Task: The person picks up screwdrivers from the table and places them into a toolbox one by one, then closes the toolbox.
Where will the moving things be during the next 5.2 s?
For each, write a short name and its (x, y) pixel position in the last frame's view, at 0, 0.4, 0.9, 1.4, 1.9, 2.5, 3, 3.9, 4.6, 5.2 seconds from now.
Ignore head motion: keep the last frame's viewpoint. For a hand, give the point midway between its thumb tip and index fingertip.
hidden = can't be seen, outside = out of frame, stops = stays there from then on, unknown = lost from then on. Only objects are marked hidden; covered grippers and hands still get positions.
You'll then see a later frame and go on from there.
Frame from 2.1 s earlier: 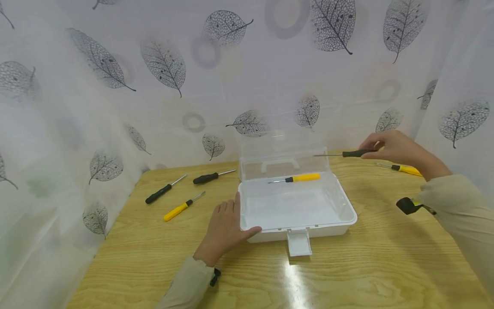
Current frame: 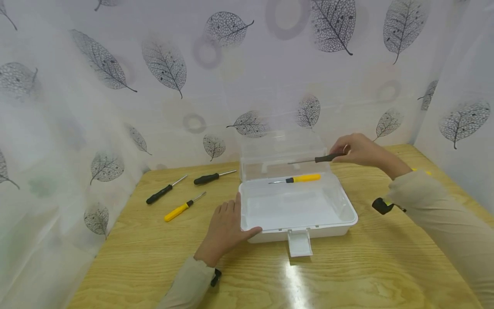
black-handled screwdriver: (318, 160) (316, 160) (312, 163) (307, 164) (303, 166) (302, 166) stops
right hand: (332, 160) (330, 161) (326, 163) (320, 165) (317, 166) (314, 166) (313, 166) (314, 168) (314, 171) (314, 173)

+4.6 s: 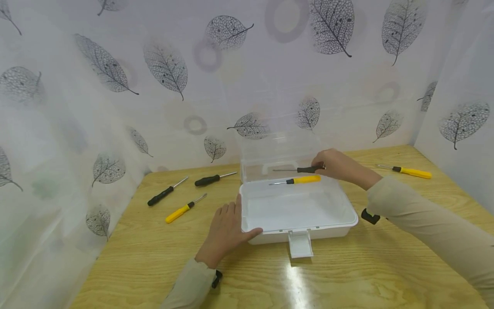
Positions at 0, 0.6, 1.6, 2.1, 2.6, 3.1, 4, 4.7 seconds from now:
right hand: (314, 172) (314, 174) (314, 170) (319, 165) (329, 157) (348, 150) (379, 145) (390, 149)

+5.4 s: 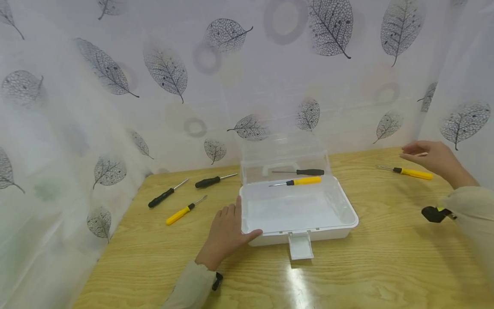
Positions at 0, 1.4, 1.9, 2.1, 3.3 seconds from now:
right hand: (402, 153) (412, 162) (415, 166) (416, 167) (421, 171)

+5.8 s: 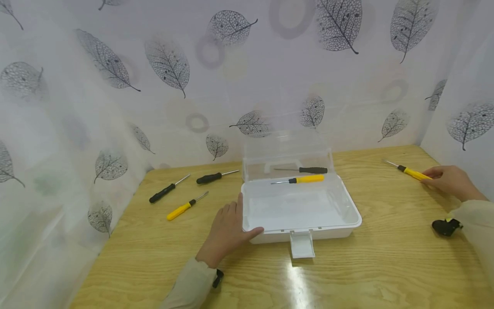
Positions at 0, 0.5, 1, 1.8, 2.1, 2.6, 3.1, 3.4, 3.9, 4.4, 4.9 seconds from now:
yellow-handled screwdriver: hidden hidden (407, 171) (409, 170) (410, 169) (408, 163) (397, 158) (391, 155) (386, 153) (382, 150) (375, 147)

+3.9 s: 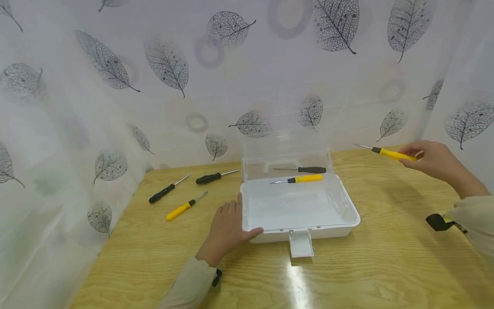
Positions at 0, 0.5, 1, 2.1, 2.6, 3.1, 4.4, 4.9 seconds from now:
yellow-handled screwdriver: (384, 152) (380, 150) (373, 146) (346, 148) (333, 154) (324, 161) (310, 168) (308, 169)
right hand: (400, 159) (394, 156) (389, 152) (362, 152) (349, 157) (339, 163) (324, 170) (321, 170)

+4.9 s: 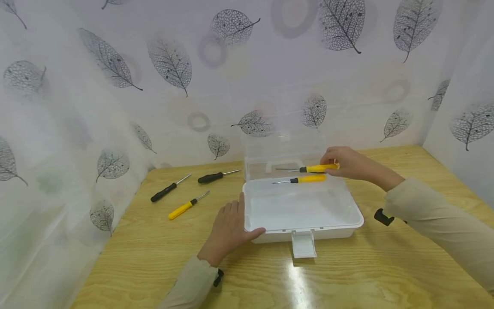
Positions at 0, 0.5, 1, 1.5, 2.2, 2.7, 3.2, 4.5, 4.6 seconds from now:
right hand: (324, 171) (322, 172) (318, 172) (314, 171) (316, 173) (316, 173) (317, 173) (322, 170) (323, 169)

